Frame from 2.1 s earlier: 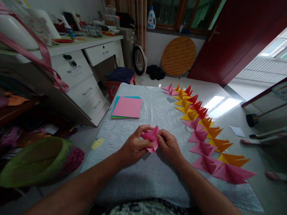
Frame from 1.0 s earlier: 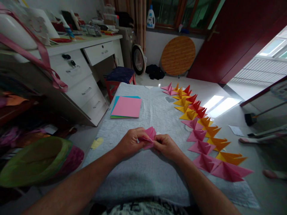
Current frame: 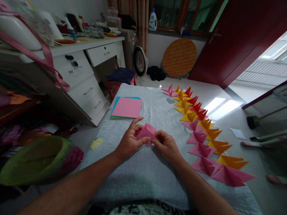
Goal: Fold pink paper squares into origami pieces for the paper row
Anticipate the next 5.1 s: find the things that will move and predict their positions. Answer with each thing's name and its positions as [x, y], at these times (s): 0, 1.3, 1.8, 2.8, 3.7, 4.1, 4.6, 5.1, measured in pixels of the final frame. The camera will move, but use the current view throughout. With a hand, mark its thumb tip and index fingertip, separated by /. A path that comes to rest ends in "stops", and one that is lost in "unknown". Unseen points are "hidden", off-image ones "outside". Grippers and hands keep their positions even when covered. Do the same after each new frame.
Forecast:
partly folded pink origami paper: [147, 133] [145, 136] [146, 136] [150, 131] [151, 130] [151, 131] [153, 126] [152, 129]
left hand: [151, 139]/[144, 119] [149, 141]/[148, 137] [149, 136]/[149, 138] [151, 135]/[149, 128] [149, 135]/[151, 136] [149, 137]/[152, 138] [156, 134]/[155, 134] [154, 136]/[154, 135]
right hand: [152, 141]/[153, 139] [152, 140]/[154, 146] [156, 137]/[155, 133] [158, 135]/[156, 133] [162, 129]/[161, 131] [158, 131]/[159, 133] [161, 134]/[159, 129] [161, 133]/[155, 132]

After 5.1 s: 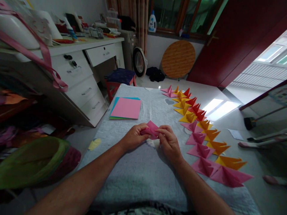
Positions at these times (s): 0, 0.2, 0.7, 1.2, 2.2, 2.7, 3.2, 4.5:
partly folded pink origami paper: [151, 130] [151, 129] [152, 130] [152, 131] [153, 132] [152, 133] [151, 138] [151, 141]
left hand: [153, 137]/[154, 136] [151, 137]/[153, 135] [152, 137]/[152, 139] [153, 139]/[153, 140] [153, 140]/[152, 140] [155, 140]/[152, 140] [155, 143]/[155, 144] [155, 143]/[155, 139]
right hand: [160, 134]/[154, 132] [159, 134]/[156, 135] [155, 135]/[154, 139] [154, 136]/[154, 138] [162, 128]/[159, 130] [156, 133]/[156, 135] [153, 137]/[156, 137] [153, 136]/[155, 145]

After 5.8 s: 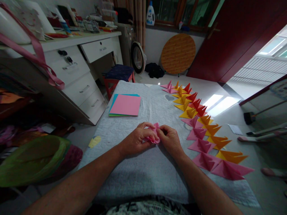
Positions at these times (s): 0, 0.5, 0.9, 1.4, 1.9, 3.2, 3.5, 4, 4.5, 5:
partly folded pink origami paper: [154, 133] [155, 133] [148, 128] [147, 132] [147, 133] [148, 130] [149, 129] [150, 134] [150, 133] [152, 135]
left hand: [156, 144]/[157, 144] [155, 144]/[159, 143] [151, 131]/[148, 130] [150, 129]/[146, 129] [151, 131]/[146, 130] [153, 134]/[151, 135] [153, 136]/[152, 137] [154, 140]/[153, 141] [153, 138]/[153, 140] [155, 139]/[153, 142]
right hand: [157, 130]/[156, 134] [158, 129]/[158, 134] [159, 132]/[158, 127] [156, 133]/[153, 133] [156, 135]/[155, 137] [156, 136]/[151, 135] [158, 134]/[156, 130] [156, 130]/[156, 134] [155, 134]/[154, 136] [155, 133]/[156, 140]

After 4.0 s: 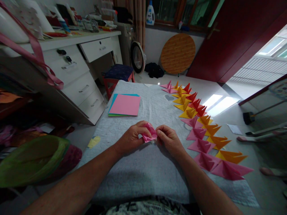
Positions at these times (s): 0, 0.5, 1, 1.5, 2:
partly folded pink origami paper: [150, 134] [150, 133] [151, 135] [151, 138] [153, 139]
right hand: [156, 130]/[156, 134] [155, 134]/[154, 136] [155, 133]/[156, 140] [155, 134]/[159, 146] [155, 135]/[155, 137]

